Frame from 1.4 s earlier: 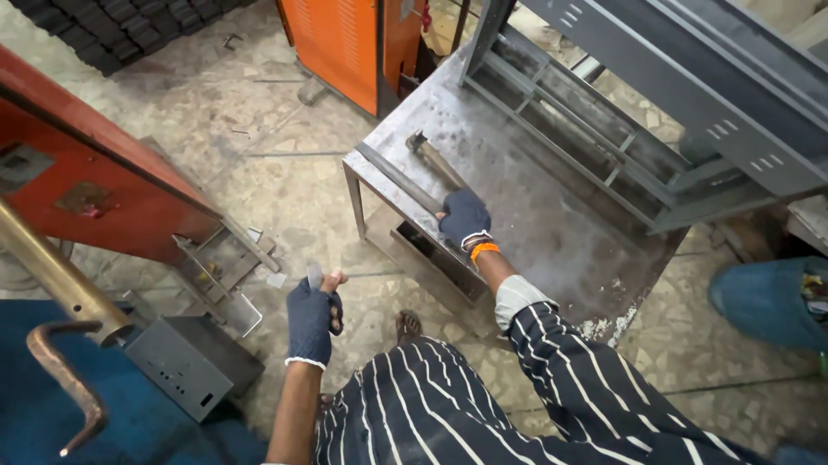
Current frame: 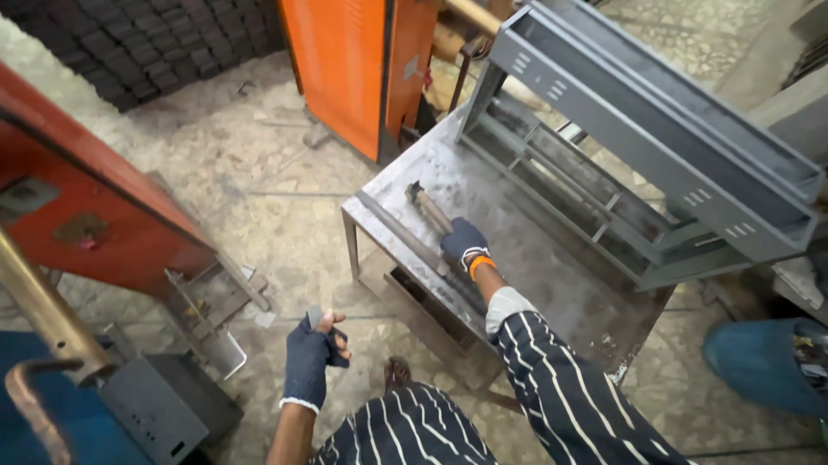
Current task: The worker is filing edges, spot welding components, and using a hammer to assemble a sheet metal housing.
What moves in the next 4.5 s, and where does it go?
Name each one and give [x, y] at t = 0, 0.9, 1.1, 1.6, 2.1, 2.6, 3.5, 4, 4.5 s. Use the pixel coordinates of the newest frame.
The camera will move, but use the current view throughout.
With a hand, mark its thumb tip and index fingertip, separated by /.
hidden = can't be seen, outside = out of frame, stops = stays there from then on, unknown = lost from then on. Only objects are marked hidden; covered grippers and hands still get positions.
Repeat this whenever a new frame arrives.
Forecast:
hammer with wooden handle: [433, 214] [409, 165] [382, 177] [379, 171] [370, 150] [383, 157] [385, 165] [386, 161] [382, 237]
gray sheet metal housing with crossbars: [615, 174] [615, 174] [615, 174] [593, 170] [581, 190] [587, 195] [588, 194] [591, 196] [610, 180]
left hand: [328, 313]/[341, 318] [398, 207]/[405, 212] [406, 192]/[401, 207] [395, 179]/[392, 191] [381, 160]/[374, 181] [387, 162]/[385, 175] [391, 176]/[388, 189] [392, 170]/[392, 184] [393, 237]/[390, 254]
right hand: [444, 237]/[452, 229] [420, 215]/[431, 189] [418, 226]/[426, 190] [516, 98]/[539, 103] [489, 148]/[512, 147] [492, 151]/[511, 149] [493, 151]/[514, 148] [492, 152]/[512, 146] [515, 118]/[537, 115]

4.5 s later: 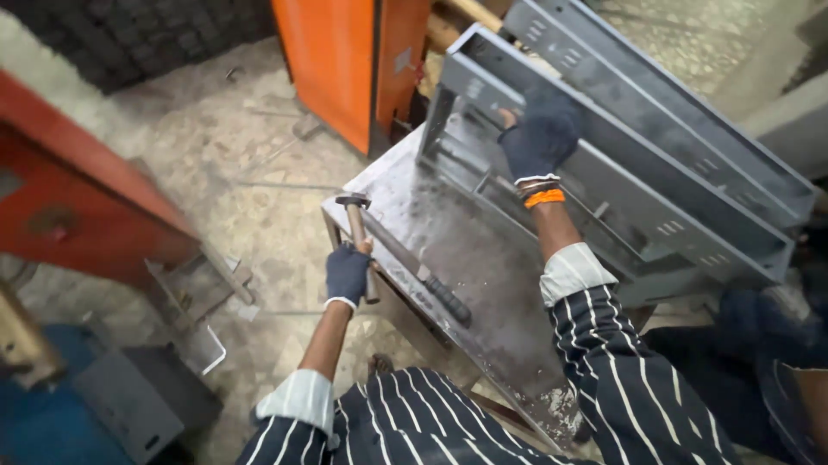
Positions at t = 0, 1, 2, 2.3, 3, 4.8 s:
hammer with wooden handle: [358, 239] [415, 234] stops
gray sheet metal housing with crossbars: [595, 181] [552, 152] hidden hidden hidden hidden
left hand: [369, 239]/[367, 256] [261, 393]/[270, 383] outside outside outside outside
right hand: [494, 115]/[517, 110] [374, 261]/[376, 234] outside outside/[207, 464] [187, 430]/[165, 439] outside/[23, 463]

